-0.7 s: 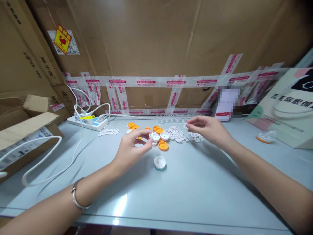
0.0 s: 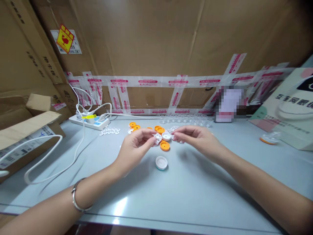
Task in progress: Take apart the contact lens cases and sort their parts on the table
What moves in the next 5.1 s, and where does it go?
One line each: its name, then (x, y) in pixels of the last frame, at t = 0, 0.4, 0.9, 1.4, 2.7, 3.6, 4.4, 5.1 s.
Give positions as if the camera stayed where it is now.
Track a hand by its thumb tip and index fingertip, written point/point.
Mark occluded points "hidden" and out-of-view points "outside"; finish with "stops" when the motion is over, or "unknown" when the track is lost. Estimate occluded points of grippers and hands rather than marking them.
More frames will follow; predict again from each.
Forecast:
white lens holder stem: (158, 138) (163, 139) (165, 143) (165, 146) (154, 135) (200, 122) hidden hidden
white lens basket cover: (159, 138) (166, 139) (167, 145) (167, 148) (186, 126) hidden hidden hidden
left hand: (157, 139)/(157, 135) (161, 144)/(165, 139) (161, 148)/(168, 143) (161, 152)/(166, 147) (154, 140)/(158, 130) (160, 149)/(160, 142) (161, 152)/(162, 146) (162, 155)/(165, 150)
right hand: (175, 134)/(173, 135) (165, 143)/(165, 142) (167, 143)/(161, 143) (166, 148)/(158, 145) (186, 126)/(185, 127) (199, 122)/(202, 123) (188, 142)/(188, 139) (186, 135)/(186, 130)

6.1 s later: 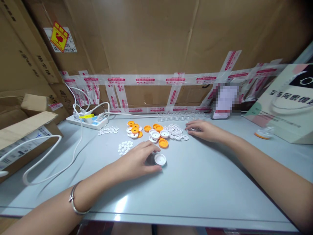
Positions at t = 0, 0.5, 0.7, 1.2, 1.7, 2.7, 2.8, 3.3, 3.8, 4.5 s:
white round cap insert: (160, 159) (160, 158) (161, 158) (171, 138) (165, 139) stops
small white disc: hidden hidden hidden (160, 161) (160, 161) (161, 162) (160, 161) (151, 156) (141, 150) (133, 144)
left hand: (161, 169)/(163, 156) (162, 166)/(161, 157) (163, 168)/(162, 158) (159, 170)/(162, 161) (166, 173)/(160, 160) (158, 161)/(161, 164) (158, 161)/(161, 164) (159, 164)/(159, 165) (145, 150)/(147, 152) (140, 147)/(141, 149)
right hand: (188, 131)/(185, 130) (164, 157)/(165, 149) (160, 168)/(161, 158) (170, 143)/(167, 135) (166, 143)/(163, 140) (160, 173)/(162, 163) (159, 172)/(162, 164) (161, 176)/(164, 166) (160, 175)/(162, 164) (161, 174)/(161, 162)

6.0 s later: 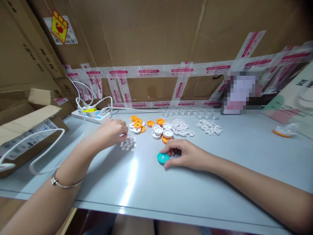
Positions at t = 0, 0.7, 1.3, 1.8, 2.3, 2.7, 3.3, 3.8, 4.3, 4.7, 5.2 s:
teal cap: (163, 158) (165, 160) (168, 158) (166, 159) (165, 159) (165, 159) (164, 159) (168, 148) (172, 135) (168, 139) (162, 140)
left hand: (125, 135)/(124, 139) (162, 156)/(164, 157) (167, 157)/(161, 158) (164, 158)/(160, 159) (163, 156)/(162, 159) (163, 156)/(162, 158) (106, 134)/(104, 138) (115, 132)/(115, 135) (165, 158)/(167, 161) (167, 153)/(168, 149) (156, 143)/(161, 145)
right hand: (163, 169)/(161, 158) (164, 170)/(164, 159) (164, 169)/(166, 160) (164, 169)/(165, 159) (164, 169)/(164, 159) (164, 169)/(164, 159) (164, 168)/(162, 157) (168, 155)/(165, 147) (174, 136)/(170, 137) (169, 143)/(165, 136) (167, 152)/(160, 139)

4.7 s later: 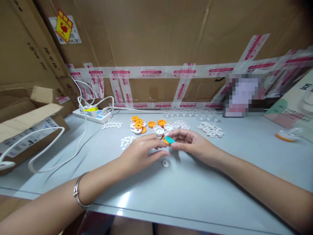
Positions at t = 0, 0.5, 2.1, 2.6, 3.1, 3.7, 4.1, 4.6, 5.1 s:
teal cap: (170, 140) (163, 142) hidden (128, 122) stops
thin white round seal: (165, 163) (165, 163) (128, 129) hidden hidden hidden hidden hidden hidden
clear lens case cup: (294, 131) (294, 131) hidden hidden (221, 137) (162, 150) (162, 149) (162, 153) (162, 153)
orange cap with white insert: (286, 136) (286, 136) (286, 136) (257, 141) (219, 148) (158, 156) (159, 154) (157, 158) (157, 158)
left hand: (168, 155)/(169, 150) (158, 144)/(162, 146) (137, 129)/(138, 132) (94, 128)/(97, 129) (110, 124)/(110, 126) (169, 174)/(159, 156) (162, 162)/(156, 155) (163, 164)/(158, 149) (161, 165)/(158, 147)
right hand: (171, 145)/(167, 137) (168, 153)/(161, 140) (251, 116)/(259, 116) unknown

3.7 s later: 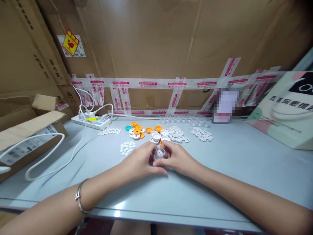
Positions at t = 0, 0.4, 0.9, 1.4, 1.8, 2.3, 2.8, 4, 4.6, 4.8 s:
clear lens case cup: (160, 152) (160, 152) (160, 156) (160, 156) (158, 160) (160, 158) (160, 155) hidden outside outside
left hand: (168, 174)/(158, 158) (161, 165)/(155, 158) (161, 166)/(157, 152) (160, 167)/(156, 150) (160, 168)/(157, 152) (159, 168)/(157, 152) (158, 171)/(161, 151) (163, 165)/(162, 154) stops
right hand: (153, 163)/(164, 155) (154, 159)/(164, 156) (161, 164)/(154, 159) (157, 163)/(155, 153) (162, 163)/(155, 163) (157, 164)/(156, 161) (154, 162)/(158, 157) (185, 124)/(186, 119) (160, 157)/(157, 150) (161, 157)/(157, 155)

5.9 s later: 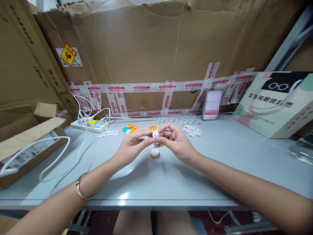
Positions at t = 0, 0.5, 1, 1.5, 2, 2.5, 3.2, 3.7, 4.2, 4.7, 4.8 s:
white lens holder stem: (156, 135) (153, 137) (155, 141) (152, 136) (147, 132) (153, 138) (155, 140) (155, 141) (147, 134) (151, 136) (153, 138)
white lens basket cover: hidden hidden (157, 142) (158, 138) (177, 129) hidden hidden hidden hidden hidden hidden
white lens basket cover: hidden hidden hidden hidden hidden (154, 138) (155, 141) (157, 143) (172, 124) hidden hidden
left hand: (154, 139)/(158, 134) (152, 141)/(155, 136) (153, 144)/(157, 141) (151, 142)/(153, 136) (147, 134)/(150, 133) (152, 139)/(152, 138) (153, 143)/(154, 140) (152, 146)/(156, 143) (147, 137)/(150, 133) (151, 140)/(152, 134) (153, 143)/(155, 136)
right hand: (156, 138)/(162, 133) (155, 136)/(152, 136) (154, 140)/(153, 142) (156, 137)/(158, 138) (177, 130)/(177, 131) (152, 141)/(152, 140) (155, 141)/(151, 144) (155, 141)/(153, 145) (169, 125)/(170, 126) (163, 130)/(163, 131) (155, 138)/(154, 137)

